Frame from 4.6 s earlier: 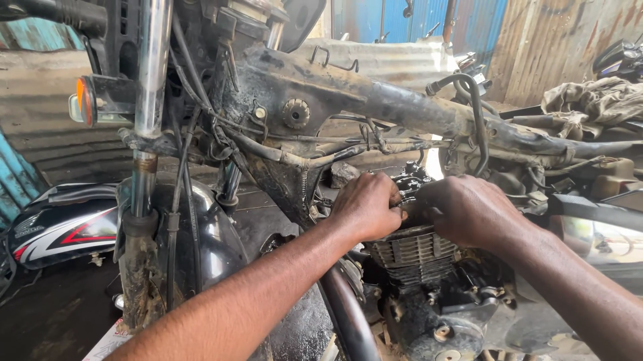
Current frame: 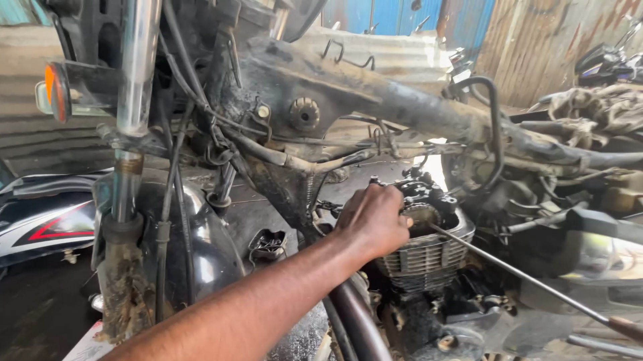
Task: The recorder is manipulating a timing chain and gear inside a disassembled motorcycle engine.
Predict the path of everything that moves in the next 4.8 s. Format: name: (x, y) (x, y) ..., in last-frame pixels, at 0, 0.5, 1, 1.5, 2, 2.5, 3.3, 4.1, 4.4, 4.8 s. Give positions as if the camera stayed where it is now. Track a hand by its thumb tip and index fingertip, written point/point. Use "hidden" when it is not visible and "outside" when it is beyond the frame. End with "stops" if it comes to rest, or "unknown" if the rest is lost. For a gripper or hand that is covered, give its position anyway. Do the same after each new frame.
round metal timing gear: (421, 219) (427, 219) (435, 217) (429, 219) (422, 218) stops
dark metal timing chain: (421, 206) (427, 205) (435, 203) (426, 205) (420, 205) stops
left hand: (401, 224)/(391, 222) (407, 216)/(406, 212) (420, 218)/(410, 208) (409, 221)/(404, 209) (411, 219)/(401, 218) (410, 219)/(401, 217) (409, 218)/(398, 219) (403, 217)/(397, 218) (405, 216)/(401, 208) (406, 216)/(400, 212)

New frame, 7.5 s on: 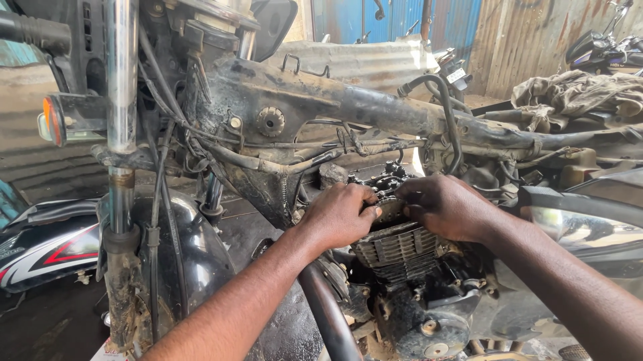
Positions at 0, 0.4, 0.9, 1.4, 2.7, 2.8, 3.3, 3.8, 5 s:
left hand: (377, 213)/(372, 204) (376, 219)/(368, 200) (383, 195)/(368, 190) (364, 211)/(380, 193) (369, 214)/(383, 193) (368, 216)/(377, 188) (368, 216)/(365, 202) (369, 213)/(368, 204) (372, 220)/(362, 188)
right hand: (404, 213)/(396, 201) (403, 213)/(400, 199) (435, 203)/(426, 175) (430, 241)/(413, 195) (416, 226)/(399, 201) (414, 226)/(399, 198) (409, 215)/(397, 193) (397, 210)/(392, 198) (409, 208)/(400, 190)

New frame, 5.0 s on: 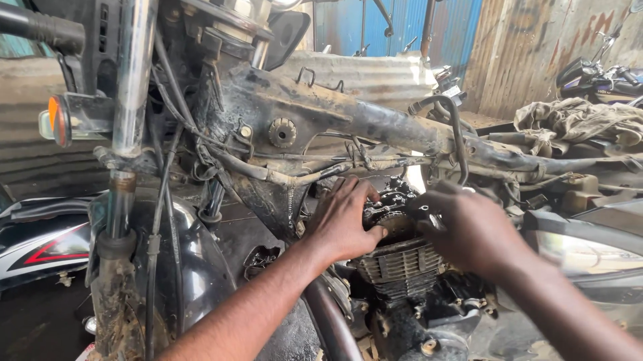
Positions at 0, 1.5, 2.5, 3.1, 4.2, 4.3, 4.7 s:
left hand: (380, 233)/(371, 201) (376, 231)/(372, 217) (381, 227)/(373, 216) (381, 227)/(372, 216) (380, 225)/(371, 217) (381, 228)/(374, 217) (383, 230)/(376, 222)
right hand: (420, 223)/(411, 205) (413, 227)/(401, 209) (410, 233)/(393, 221) (414, 230)/(399, 222) stops

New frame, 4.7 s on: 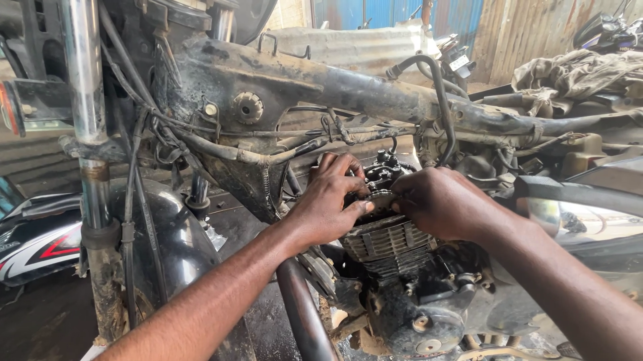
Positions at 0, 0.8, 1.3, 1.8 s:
left hand: (370, 210)/(363, 202) (359, 216)/(350, 214) (361, 215)/(356, 207) (369, 212)/(359, 204)

